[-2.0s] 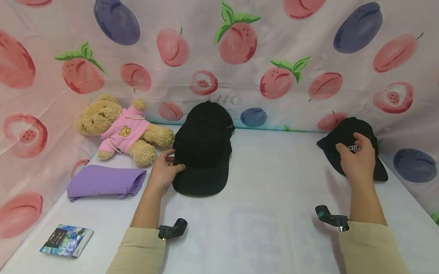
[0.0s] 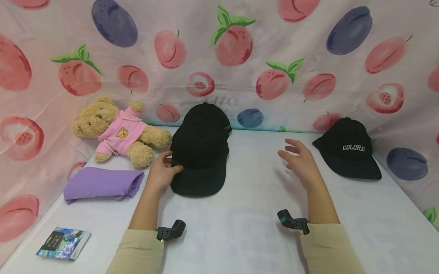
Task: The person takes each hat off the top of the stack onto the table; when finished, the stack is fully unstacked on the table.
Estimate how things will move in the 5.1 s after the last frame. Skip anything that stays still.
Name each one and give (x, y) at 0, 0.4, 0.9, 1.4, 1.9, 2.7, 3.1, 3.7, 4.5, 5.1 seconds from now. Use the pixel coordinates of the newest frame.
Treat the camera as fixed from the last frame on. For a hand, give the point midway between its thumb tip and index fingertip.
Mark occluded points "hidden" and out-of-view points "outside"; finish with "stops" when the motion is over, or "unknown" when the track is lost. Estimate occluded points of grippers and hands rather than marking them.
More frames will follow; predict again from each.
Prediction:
right hand: (283, 144) (276, 144) (267, 144) (256, 146) (250, 148) (241, 151) (234, 153) (225, 155) stops

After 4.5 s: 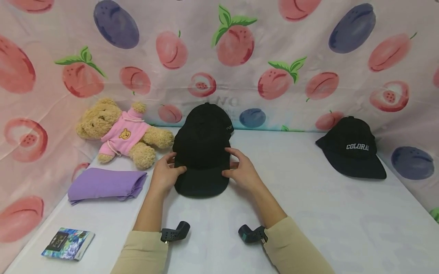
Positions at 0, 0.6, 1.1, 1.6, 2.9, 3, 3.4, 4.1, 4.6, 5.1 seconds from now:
plain black baseball cap: (202, 155) (203, 153) (205, 151) (207, 149) (216, 147) (217, 147) (221, 147) (232, 146) (235, 146) (241, 145)
left hand: (182, 160) (183, 158) (184, 155) (186, 153) (195, 151) (196, 151) (201, 151) (211, 149) (213, 149) (219, 148)
right hand: (225, 160) (227, 158) (228, 155) (231, 153) (242, 147) (243, 147) (248, 147) (259, 146) (262, 146) (267, 145)

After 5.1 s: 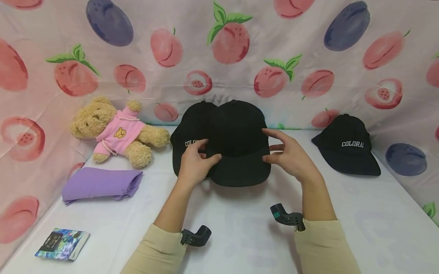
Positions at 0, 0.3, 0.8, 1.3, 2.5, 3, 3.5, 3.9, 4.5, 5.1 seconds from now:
plain black baseball cap: (237, 143) (239, 143) (241, 144) (245, 145) (255, 149) (260, 151) (264, 152) (267, 152) (270, 151) (275, 152)
left hand: (215, 147) (217, 147) (219, 147) (223, 149) (233, 152) (238, 153) (244, 154) (247, 154) (250, 153) (254, 153)
right hand: (263, 143) (265, 143) (267, 143) (271, 144) (280, 148) unknown

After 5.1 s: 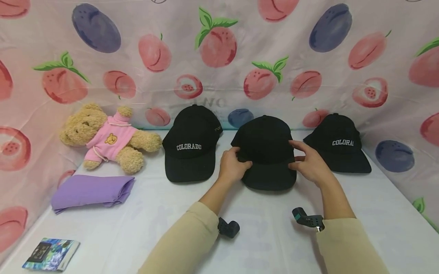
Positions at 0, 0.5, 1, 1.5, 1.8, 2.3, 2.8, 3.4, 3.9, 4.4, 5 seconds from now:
plain black baseball cap: (266, 153) (268, 152) (271, 151) (275, 150) (277, 150) (280, 150) (284, 148) (287, 147) (288, 145) stops
left hand: (246, 155) (249, 153) (252, 154) (256, 153) (258, 153) (262, 152) (265, 151) (268, 149) (271, 147) stops
right hand: (290, 152) (292, 151) (295, 150) (298, 150) (300, 150) (303, 150) (306, 149) (309, 147) (310, 146) stops

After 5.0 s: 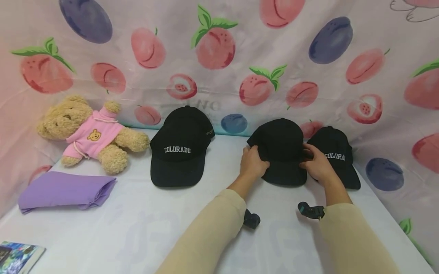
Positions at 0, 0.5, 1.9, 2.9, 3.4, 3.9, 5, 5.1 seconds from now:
left hand: (263, 154) (263, 152) (264, 151) (262, 151) (259, 149) (259, 149) (245, 147) (245, 147)
right hand: (303, 153) (303, 151) (304, 148) (307, 148) (302, 143) (288, 139) (269, 140) (267, 140)

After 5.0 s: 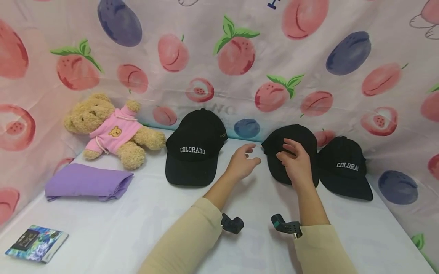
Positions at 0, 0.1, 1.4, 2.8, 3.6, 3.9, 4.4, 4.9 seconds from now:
left hand: (259, 151) (258, 151) (247, 151) (215, 143) (187, 137) (178, 139) (172, 146) (173, 149)
right hand: (282, 145) (281, 145) (271, 147) (248, 147) (238, 147) (236, 147) (230, 149) (224, 151)

